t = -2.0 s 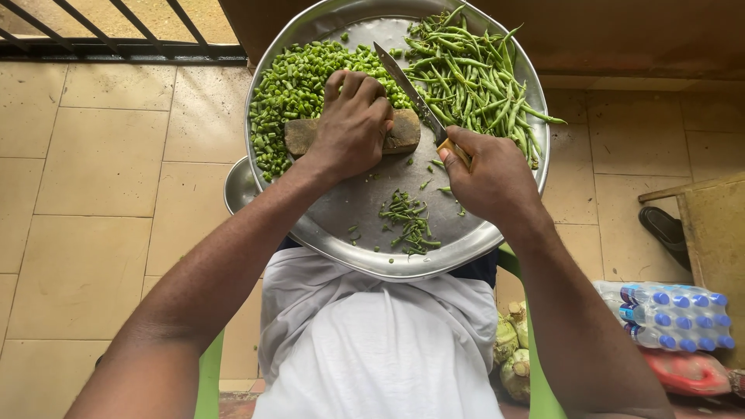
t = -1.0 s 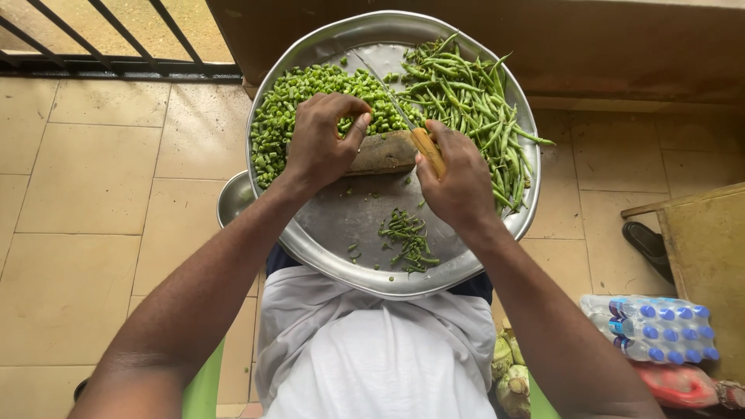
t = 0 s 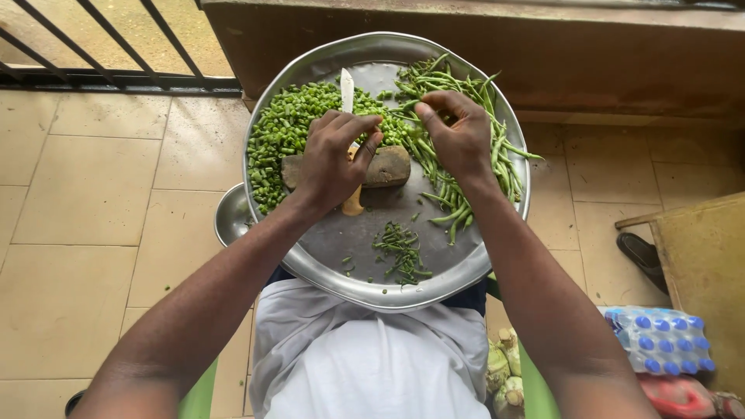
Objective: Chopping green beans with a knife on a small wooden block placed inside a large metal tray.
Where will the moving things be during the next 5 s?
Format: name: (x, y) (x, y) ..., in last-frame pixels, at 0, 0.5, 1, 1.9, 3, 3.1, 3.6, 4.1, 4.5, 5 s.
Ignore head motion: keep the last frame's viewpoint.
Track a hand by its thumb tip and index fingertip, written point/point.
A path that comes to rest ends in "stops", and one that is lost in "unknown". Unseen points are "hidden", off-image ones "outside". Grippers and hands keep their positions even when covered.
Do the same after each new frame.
bunch of green beans: (403, 114) (361, 98) (364, 102) (365, 124) (349, 119) (352, 119) (350, 119) (363, 123) (338, 112) (386, 134)
left hand: (380, 138)/(380, 123) (375, 120)/(377, 108) (370, 122)/(374, 117) (364, 122)/(372, 119) (349, 114)/(361, 105) (353, 116)/(363, 108) (352, 115)/(363, 117) (363, 122)/(371, 122) (340, 107)/(347, 105) (382, 138)/(387, 123)
right hand: (423, 111)/(426, 106) (422, 111)/(419, 100) (441, 97)/(437, 95) (373, 145)/(374, 132) (455, 112)/(455, 111) (458, 113)/(460, 110) (446, 123)/(447, 128) (413, 121)/(422, 106) (411, 121)/(420, 108) (387, 138)/(386, 135)

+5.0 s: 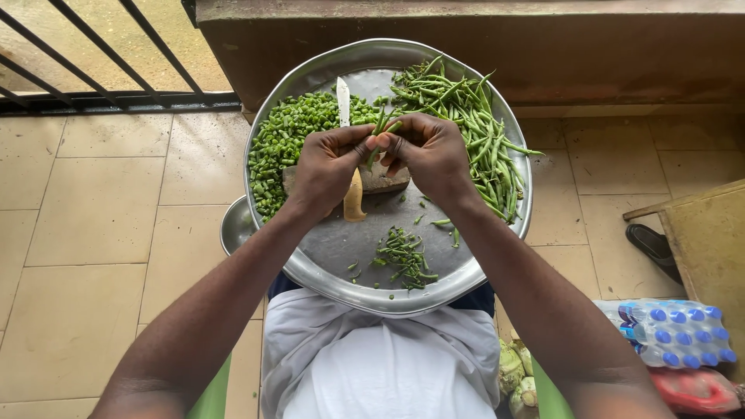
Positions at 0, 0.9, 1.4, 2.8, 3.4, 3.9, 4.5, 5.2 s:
bunch of green beans: (378, 136) (350, 127) (349, 127) (363, 133) (369, 130) (366, 131) (361, 127) (341, 128)
left hand: (375, 141)/(379, 125) (350, 130)/(364, 127) (349, 126)/(363, 125) (363, 133)/(379, 127) (363, 136)/(373, 144) (363, 136)/(372, 139) (364, 138)/(363, 141) (344, 121)/(349, 138)
right hand: (379, 140)/(379, 137) (438, 82)/(435, 72) (488, 49)/(487, 47) (382, 112)/(379, 109) (383, 107)/(378, 115) (380, 117)/(378, 107) (369, 124)/(368, 95) (458, 79)/(458, 67)

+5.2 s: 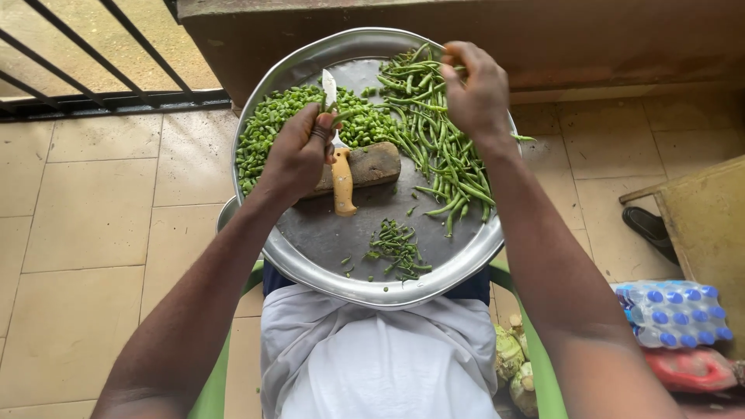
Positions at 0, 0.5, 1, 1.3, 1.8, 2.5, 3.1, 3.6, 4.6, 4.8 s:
wooden-handled knife: (336, 143) (336, 143) (336, 143) (336, 143) (336, 143) (336, 143) (336, 143) (336, 143) (390, 141) (374, 149)
bunch of green beans: (326, 121) (318, 117) (342, 131) (348, 131) (348, 159) (350, 146) (344, 136) (326, 120) (355, 152) (353, 153)
left hand: (329, 114)/(336, 131) (319, 108)/(335, 117) (342, 120)/(360, 120) (351, 125)/(366, 123) (357, 144)/(369, 156) (359, 162)/(350, 175) (345, 140)/(341, 144) (318, 128)/(315, 132) (349, 165)/(353, 143) (354, 158)/(355, 152)
right hand: (444, 64)/(443, 52) (484, 38)/(489, 42) (353, 111)/(350, 101) (358, 113)/(355, 95) (360, 137)/(355, 125) (358, 173)/(331, 119) (351, 158)/(340, 126) (336, 148)/(342, 114) (406, 180)/(410, 167) (392, 192)/(391, 153)

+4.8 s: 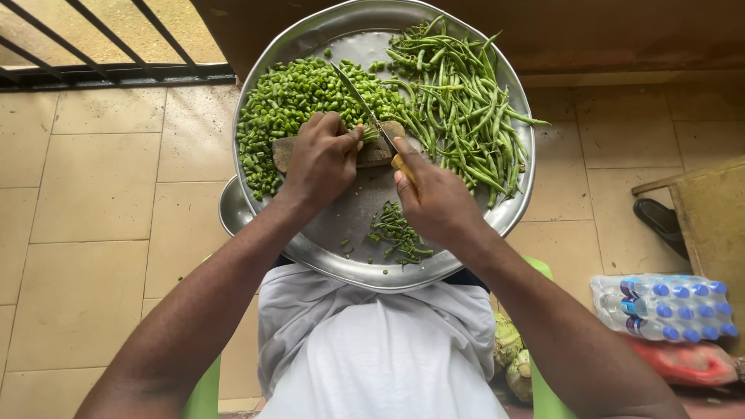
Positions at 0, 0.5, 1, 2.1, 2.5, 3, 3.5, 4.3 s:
wooden-handled knife: (382, 132) (378, 146) (375, 140) (378, 159) (436, 78) (420, 90) stops
right hand: (398, 178)/(399, 137) (389, 195)/(388, 149) (388, 183)/(389, 143) (397, 208)/(396, 159) (455, 114)/(460, 95) (387, 152)/(361, 116) (400, 171)/(380, 159) (407, 123)/(405, 115)

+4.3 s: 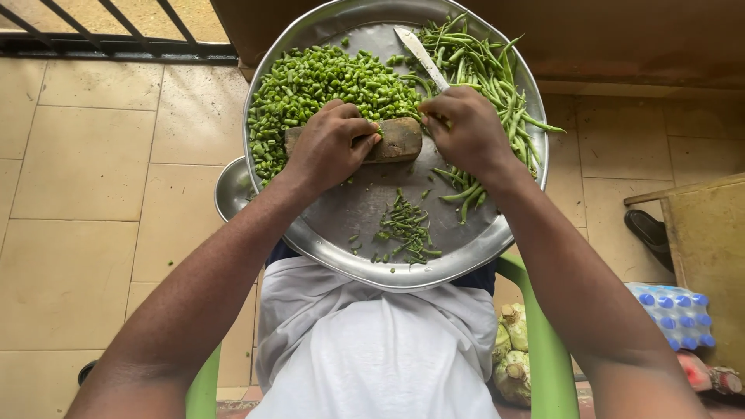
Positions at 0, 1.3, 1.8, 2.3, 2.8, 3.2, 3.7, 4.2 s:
right hand: (422, 119)/(421, 111) (403, 113)/(403, 102) (403, 113)/(406, 105) (403, 111)/(402, 108) (443, 90)/(449, 85) (438, 118)/(443, 114) (438, 115)/(442, 107) (410, 112)/(414, 109)

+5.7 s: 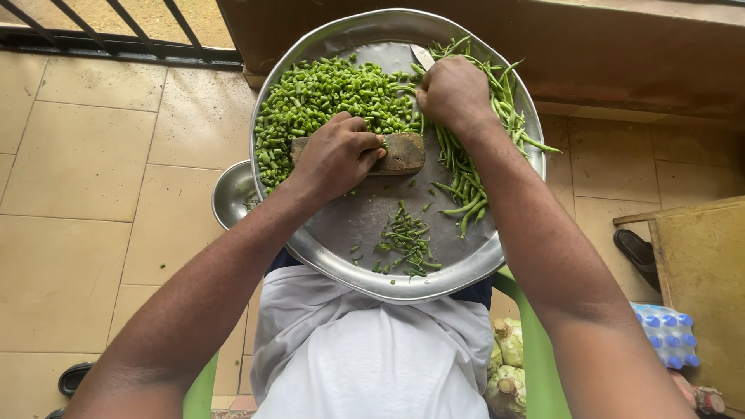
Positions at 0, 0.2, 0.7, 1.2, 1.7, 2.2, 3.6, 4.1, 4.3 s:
wooden-handled knife: (453, 102) (453, 102) (453, 102) (470, 90) (409, 149) (399, 160) stops
left hand: (383, 154)/(381, 146) (384, 153)/(379, 147) (383, 151)/(382, 144) (370, 147)/(379, 140) (382, 144)/(377, 143) (379, 145)/(376, 141) (372, 151)/(369, 147) (374, 139)/(375, 132) (368, 141)/(368, 138)
right hand: (422, 91)/(424, 95) (418, 88)/(422, 94) (479, 63)/(479, 61) (482, 126)/(494, 117) (423, 189)/(425, 151) (405, 212)/(410, 167) (419, 213)/(405, 162) (406, 200)/(406, 158) (408, 198)/(411, 155)

